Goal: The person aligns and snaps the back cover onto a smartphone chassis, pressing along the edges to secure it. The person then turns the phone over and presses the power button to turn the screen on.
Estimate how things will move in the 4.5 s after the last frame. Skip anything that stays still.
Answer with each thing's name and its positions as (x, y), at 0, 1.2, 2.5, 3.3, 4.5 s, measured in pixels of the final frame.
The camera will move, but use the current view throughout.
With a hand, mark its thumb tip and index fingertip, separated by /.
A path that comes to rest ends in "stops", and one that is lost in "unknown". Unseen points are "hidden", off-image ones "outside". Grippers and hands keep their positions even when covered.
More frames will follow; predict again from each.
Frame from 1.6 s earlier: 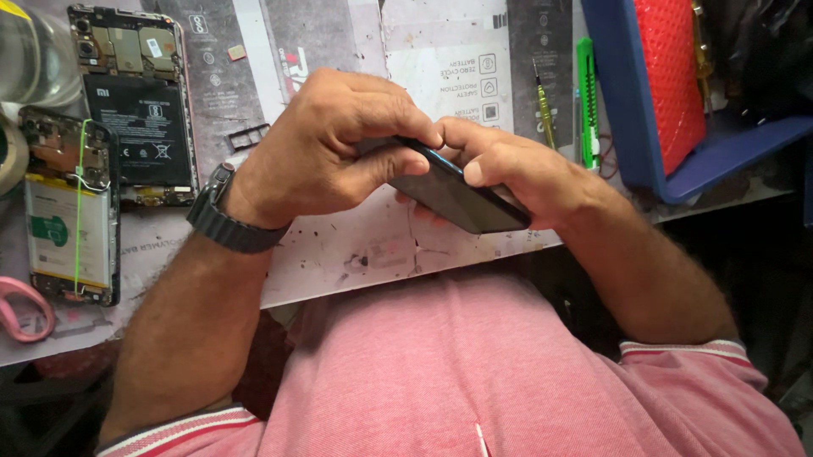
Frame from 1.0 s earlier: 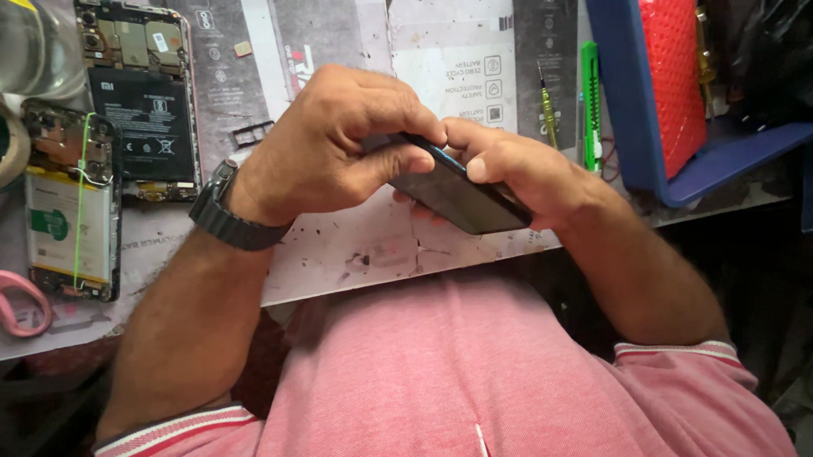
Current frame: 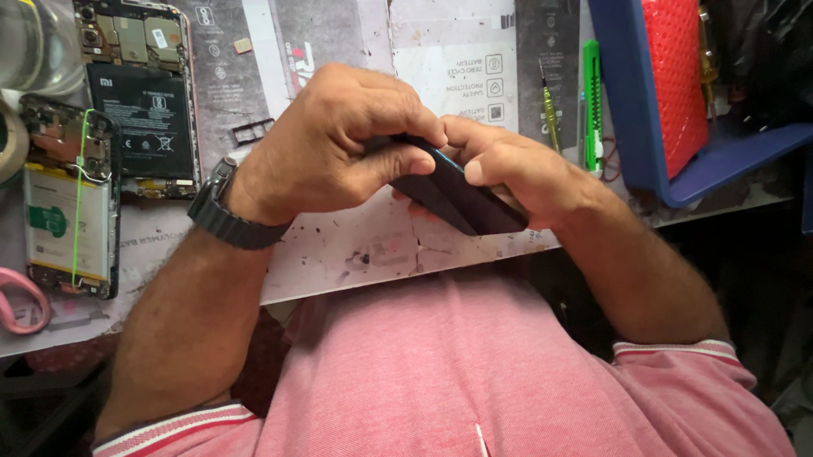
black smartphone: (445, 187) (443, 182) (437, 150) (450, 150) (448, 141)
left hand: (432, 169)/(435, 144) (432, 167)/(432, 142) (434, 154)/(431, 127) (448, 154)/(438, 136) (431, 120)/(427, 107)
right hand: (466, 175)/(414, 151) (476, 170)/(417, 151) (455, 161)/(464, 129) (459, 157)/(471, 135) (536, 141)/(522, 127)

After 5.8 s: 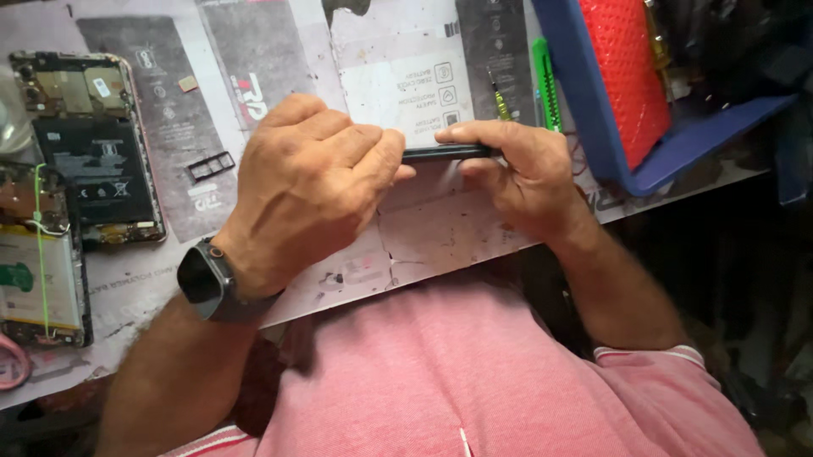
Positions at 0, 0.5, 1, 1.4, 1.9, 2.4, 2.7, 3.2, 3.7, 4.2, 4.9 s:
black smartphone: (417, 154) (414, 157) (410, 155) (407, 155) (407, 159) (358, 169) (354, 168) (356, 174) (354, 171) (365, 170) (372, 169)
left hand: (413, 164)/(388, 145) (412, 162)/(379, 160) (410, 165)/(379, 160) (407, 162)/(377, 161) (410, 159)/(375, 167) (335, 189)/(326, 164) (336, 185)/(326, 167) (328, 201)/(311, 172) (331, 200)/(309, 175) (359, 195)/(337, 165) (366, 189)/(354, 176)
right hand: (454, 165)/(450, 132) (453, 167)/(451, 135) (437, 171)/(447, 136) (418, 175)/(428, 137) (412, 173)/(423, 142) (410, 175)/(420, 147) (388, 180)/(398, 150) (388, 183)/(402, 152) (389, 186)/(401, 154) (385, 184)/(394, 157) (387, 190)/(395, 161)

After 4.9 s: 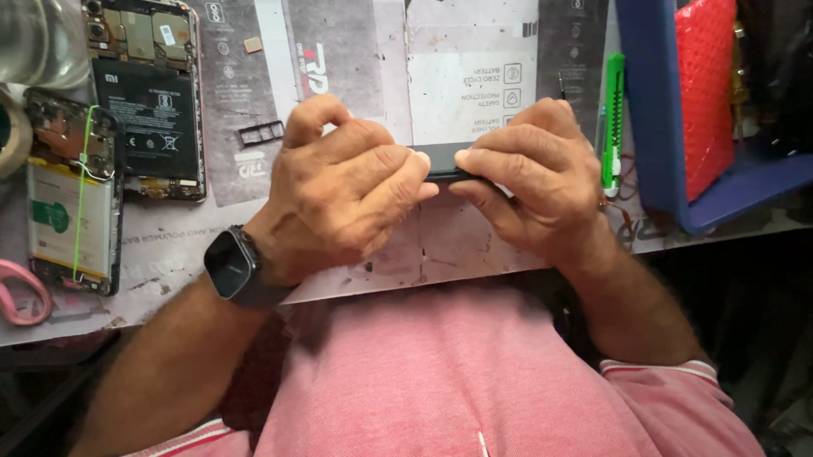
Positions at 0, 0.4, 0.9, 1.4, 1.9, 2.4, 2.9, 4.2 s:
black smartphone: (438, 161) (455, 157) (463, 155) (433, 164) (450, 166) (422, 162) (425, 150) (434, 141)
left hand: (430, 182)/(422, 166) (444, 185)/(441, 158) (458, 176)/(449, 162) (408, 194)/(409, 179) (343, 217)/(292, 129) (394, 169)/(335, 77) (302, 127)/(335, 89) (412, 97)/(457, 48)
right hand: (446, 184)/(464, 156) (481, 185)/(503, 156) (479, 183)/(501, 155) (493, 187)/(506, 180) (511, 198)/(528, 207) (468, 187)/(516, 195) (471, 182)/(511, 172) (453, 134)/outside

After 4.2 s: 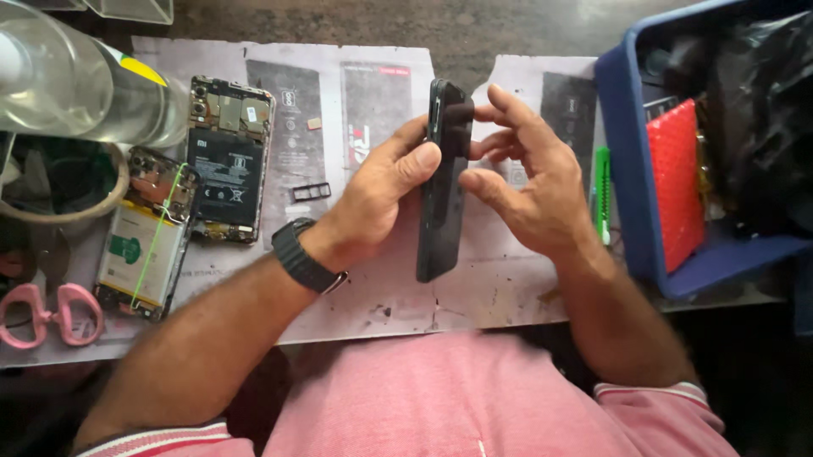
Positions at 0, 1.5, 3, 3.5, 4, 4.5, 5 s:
black smartphone: (445, 182) (412, 165) (443, 156) (446, 156) (450, 154) (448, 155) (433, 132)
left hand: (429, 147)/(462, 118) (379, 114)/(424, 120) (460, 167)/(457, 117) (459, 166)/(459, 110) (462, 167)/(461, 109) (462, 169)/(464, 110) (449, 155)/(434, 93)
right hand: (459, 178)/(494, 86) (491, 143)/(496, 135) (480, 180)/(464, 176) (481, 178)/(463, 169) (484, 177)/(467, 174) (483, 177)/(466, 176) (478, 189)/(463, 153)

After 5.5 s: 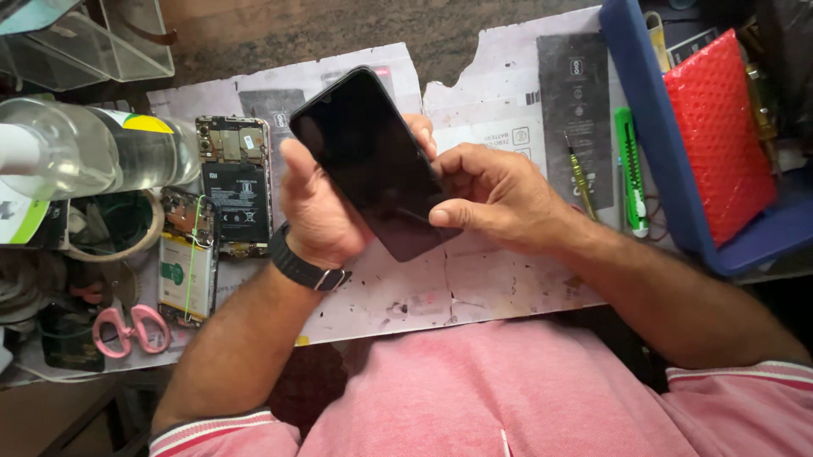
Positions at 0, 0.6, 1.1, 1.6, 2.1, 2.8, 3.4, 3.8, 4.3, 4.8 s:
black smartphone: (376, 164) (371, 162) (378, 142) (372, 139) (372, 138) (374, 141) (372, 141) (377, 139) (385, 147) (420, 143)
left hand: (275, 154)/(393, 116) (279, 159)/(391, 131) (299, 135)/(413, 124) (267, 132)/(397, 104) (269, 124)/(393, 112) (268, 135)/(400, 122) (272, 133)/(403, 120) (294, 134)/(399, 100) (332, 127)/(393, 117) (403, 140)/(379, 86)
right hand: (437, 216)/(421, 181) (427, 228)/(417, 167) (408, 231)/(444, 121) (402, 226)/(439, 119) (398, 228)/(435, 122) (402, 231)/(441, 125) (401, 231)/(445, 130) (408, 228)/(446, 128) (413, 227)/(439, 151) (460, 170)/(465, 150)

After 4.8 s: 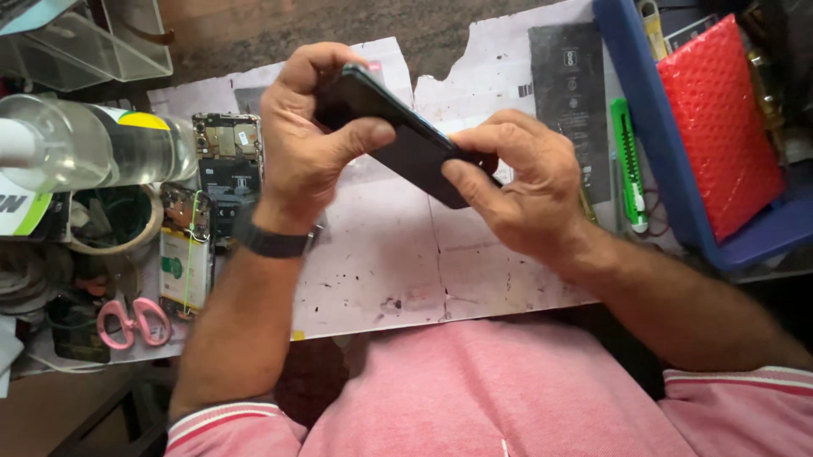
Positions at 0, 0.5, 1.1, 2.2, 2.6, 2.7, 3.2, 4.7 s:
black smartphone: (406, 137) (421, 147) (426, 150) (420, 156) (419, 159) (414, 137) (389, 102) (357, 131)
left hand: (389, 133)/(366, 80) (408, 145)/(405, 120) (420, 151)/(414, 140) (409, 146)/(406, 136) (374, 129)/(375, 63) (315, 126)/(351, 28) (298, 117)/(366, 20) (300, 90)/(358, 80)
right hand: (448, 165)/(451, 145) (443, 147)/(450, 125) (434, 155)/(442, 132) (439, 153)/(426, 132) (461, 164)/(459, 118) (471, 145)/(463, 105) (470, 130)/(448, 94) (436, 209)/(411, 138)

